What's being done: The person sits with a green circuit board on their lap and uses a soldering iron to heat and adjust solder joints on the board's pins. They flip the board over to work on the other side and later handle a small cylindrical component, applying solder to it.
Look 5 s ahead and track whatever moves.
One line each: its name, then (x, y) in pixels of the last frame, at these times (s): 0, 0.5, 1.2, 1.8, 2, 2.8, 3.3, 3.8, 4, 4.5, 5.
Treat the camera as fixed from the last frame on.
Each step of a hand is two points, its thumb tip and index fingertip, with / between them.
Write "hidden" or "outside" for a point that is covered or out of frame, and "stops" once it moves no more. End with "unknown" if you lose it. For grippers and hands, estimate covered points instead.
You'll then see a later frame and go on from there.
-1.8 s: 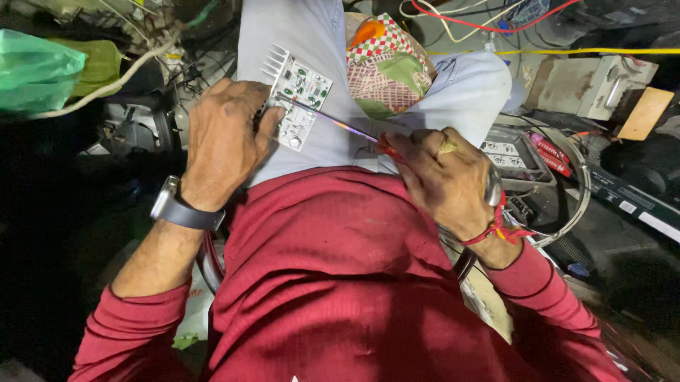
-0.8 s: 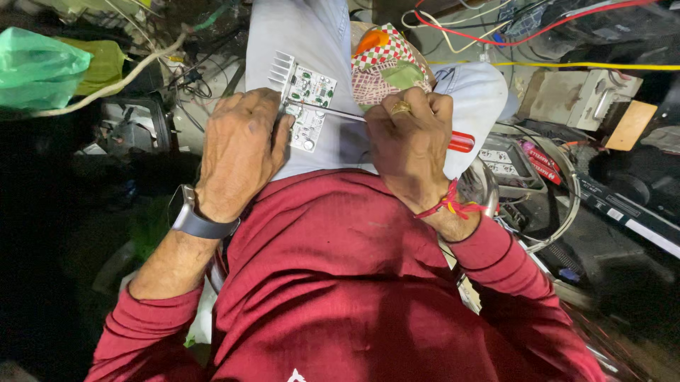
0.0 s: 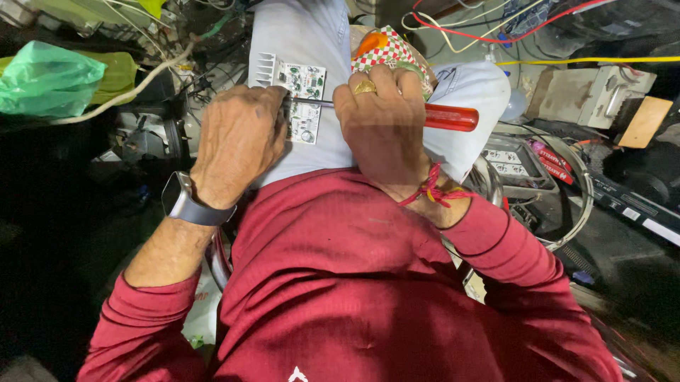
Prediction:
green and white circuit board with heatsink: (297, 101) (299, 103) (300, 104) (292, 110) (283, 120) (291, 112) (291, 112) (298, 97) stops
red-handled screwdriver: (382, 110) (384, 104) (386, 110) (383, 125) (395, 142) (444, 102) (394, 153) (359, 154) (358, 154) (359, 154) (369, 140)
right hand: (345, 101)/(352, 106) (338, 105)/(344, 109) (335, 106)/(339, 105) (352, 131)/(350, 120) (383, 145)/(392, 133) (423, 137)/(449, 108) (411, 183)/(426, 158) (378, 175)/(385, 155) (377, 176)/(384, 154) (377, 176)/(383, 151) (387, 152)/(382, 137)

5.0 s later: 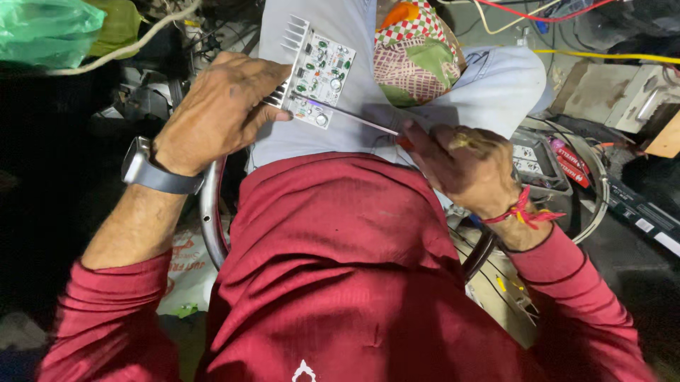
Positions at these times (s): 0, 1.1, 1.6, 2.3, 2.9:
red-handled screwdriver: (391, 132) (393, 117) (404, 111) (408, 113) (401, 123)
left hand: (287, 120)/(288, 74) (296, 115)/(285, 51) (288, 108)/(288, 85) (295, 111)/(289, 93) (293, 110)/(288, 97)
right hand: (408, 146)/(406, 130) (374, 126)/(377, 108) (371, 100)/(373, 101) (354, 105)/(356, 107) (341, 100)/(344, 106)

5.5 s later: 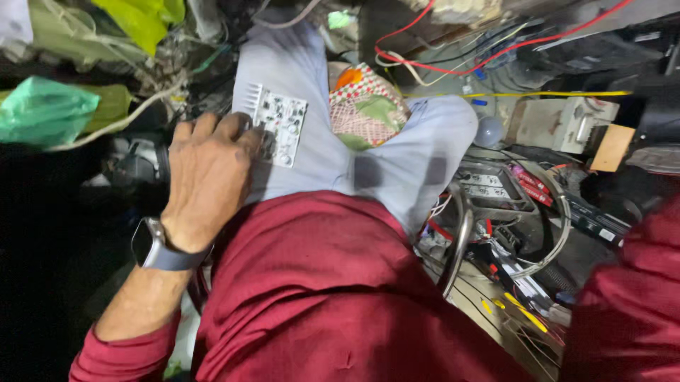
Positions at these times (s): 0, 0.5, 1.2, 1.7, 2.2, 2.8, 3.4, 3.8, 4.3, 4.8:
green and white circuit board with heatsink: (278, 126) (272, 116) (272, 122) (301, 140) (312, 145) (316, 150) (323, 152) (321, 151) (292, 148) (290, 172)
left hand: (241, 155)/(256, 134) (240, 152)/(246, 126) (243, 145)/(239, 138) (278, 169)/(278, 158) (293, 172)/(305, 173) (309, 176)/(317, 166) (313, 180)/(318, 175) (309, 173)/(318, 161) (291, 166)/(292, 177) (283, 194)/(287, 191)

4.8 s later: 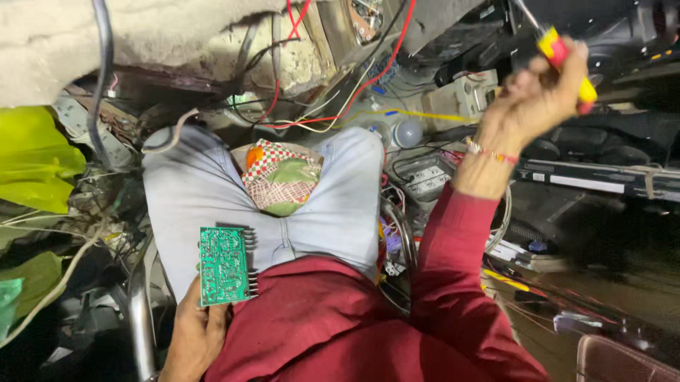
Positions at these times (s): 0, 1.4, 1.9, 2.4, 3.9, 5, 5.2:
green and white circuit board with heatsink: (224, 265) (185, 257) (183, 251) stops
yellow and red soldering iron: (548, 40) hidden (327, 222) (308, 226) stops
left hand: (225, 290)/(229, 284) (205, 281)/(207, 273) (199, 273)/(206, 264) (200, 271)/(205, 261) (199, 269)/(205, 261) (200, 270)/(205, 260) (209, 269)/(206, 259)

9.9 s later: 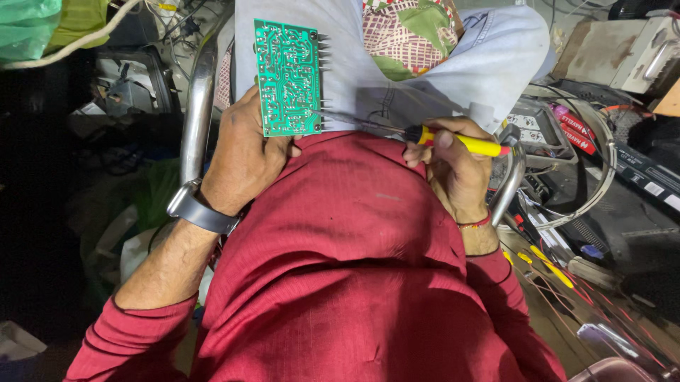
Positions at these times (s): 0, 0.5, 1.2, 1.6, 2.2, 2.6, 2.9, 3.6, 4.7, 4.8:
yellow and red soldering iron: (414, 134) (415, 154) (409, 168) (411, 164) (404, 173) (404, 170) (407, 171) (408, 163) stops
left hand: (290, 112)/(301, 115) (286, 116)/(301, 112) (290, 112)/(303, 107) (287, 119)/(301, 114) (295, 125)/(300, 112) (293, 121)/(296, 109) (300, 122)/(296, 104) (281, 123)/(283, 100) (277, 121)/(277, 94) (277, 120)/(277, 96)
right hand: (446, 136)/(432, 124) (424, 170)/(432, 149) (414, 179)/(426, 159) (416, 176)/(427, 158) (412, 183)/(419, 164) (410, 182)/(419, 163) (415, 183)/(423, 164) (416, 176)/(422, 157) stops

